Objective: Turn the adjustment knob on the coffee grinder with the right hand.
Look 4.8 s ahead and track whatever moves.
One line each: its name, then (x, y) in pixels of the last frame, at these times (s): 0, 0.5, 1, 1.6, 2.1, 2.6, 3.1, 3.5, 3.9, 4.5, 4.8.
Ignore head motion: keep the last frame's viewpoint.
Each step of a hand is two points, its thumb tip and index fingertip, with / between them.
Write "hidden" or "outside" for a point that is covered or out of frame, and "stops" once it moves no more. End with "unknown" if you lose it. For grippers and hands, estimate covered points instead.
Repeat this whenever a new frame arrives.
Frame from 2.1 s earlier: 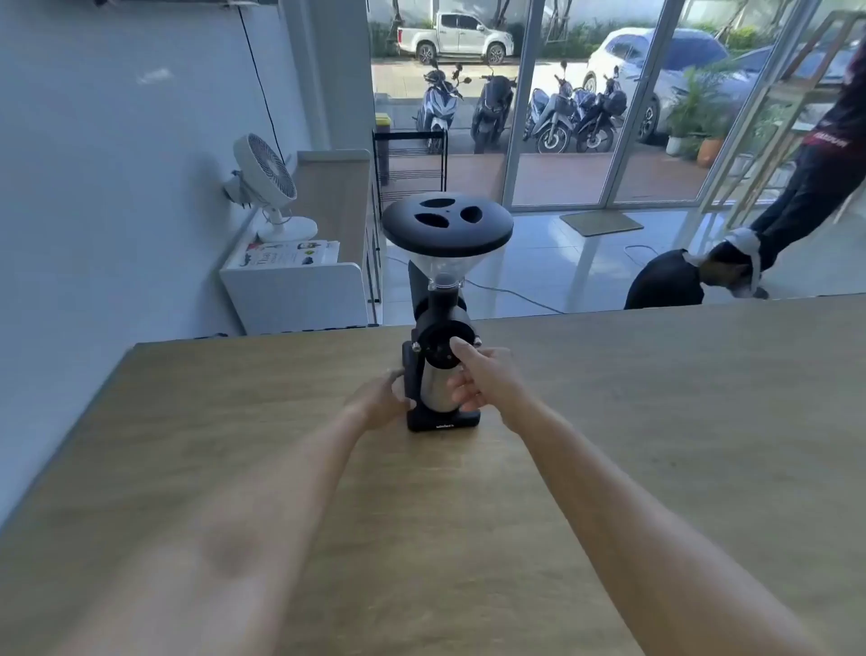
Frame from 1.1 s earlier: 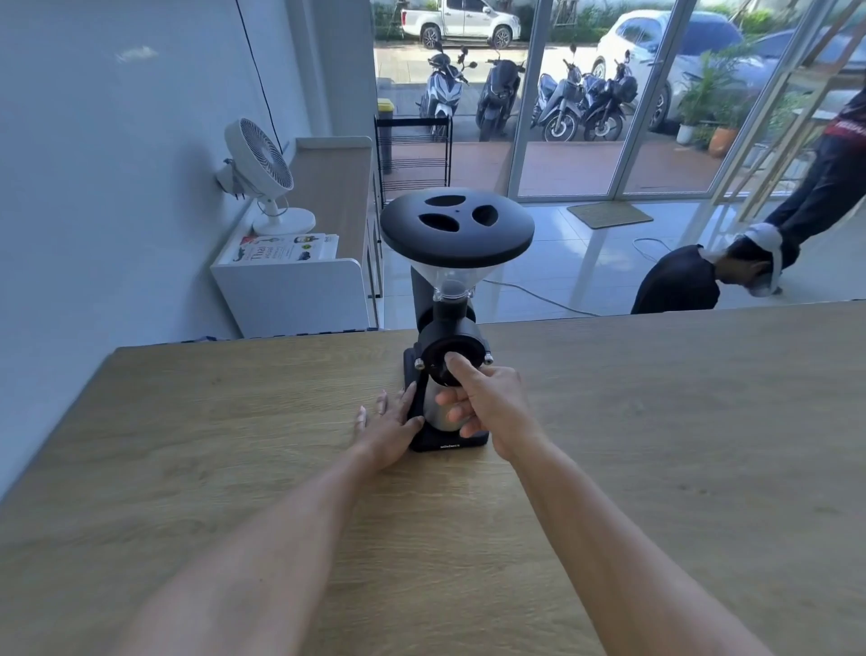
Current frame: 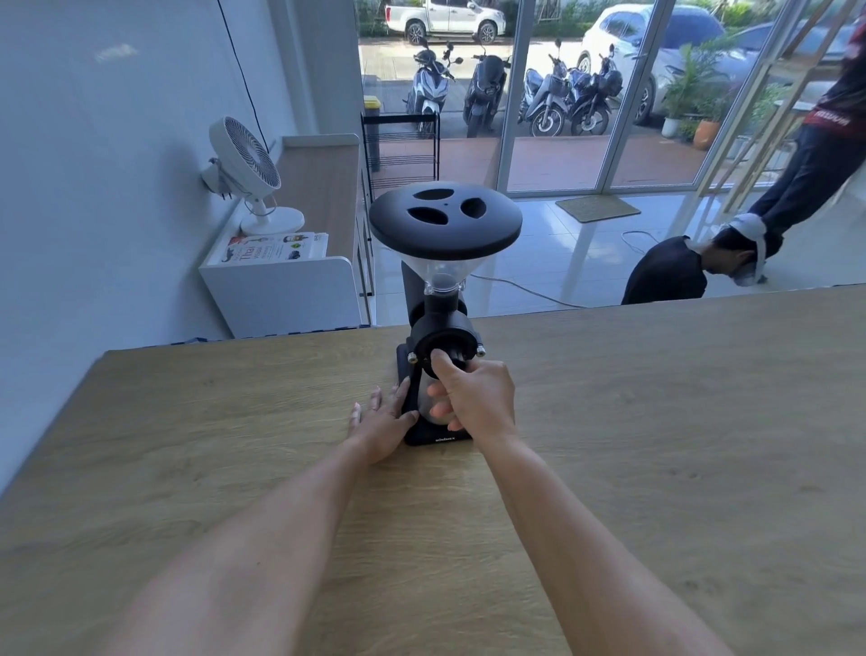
right hand: (435, 357)/(432, 384) (433, 357)/(433, 386) (433, 352)/(434, 380) (436, 350)/(428, 376) (434, 352)/(430, 379) (433, 352)/(430, 378) (434, 353)/(462, 383) (433, 354)/(465, 386) (431, 353)/(448, 391) (440, 349)/(458, 381) (444, 350)/(452, 376)

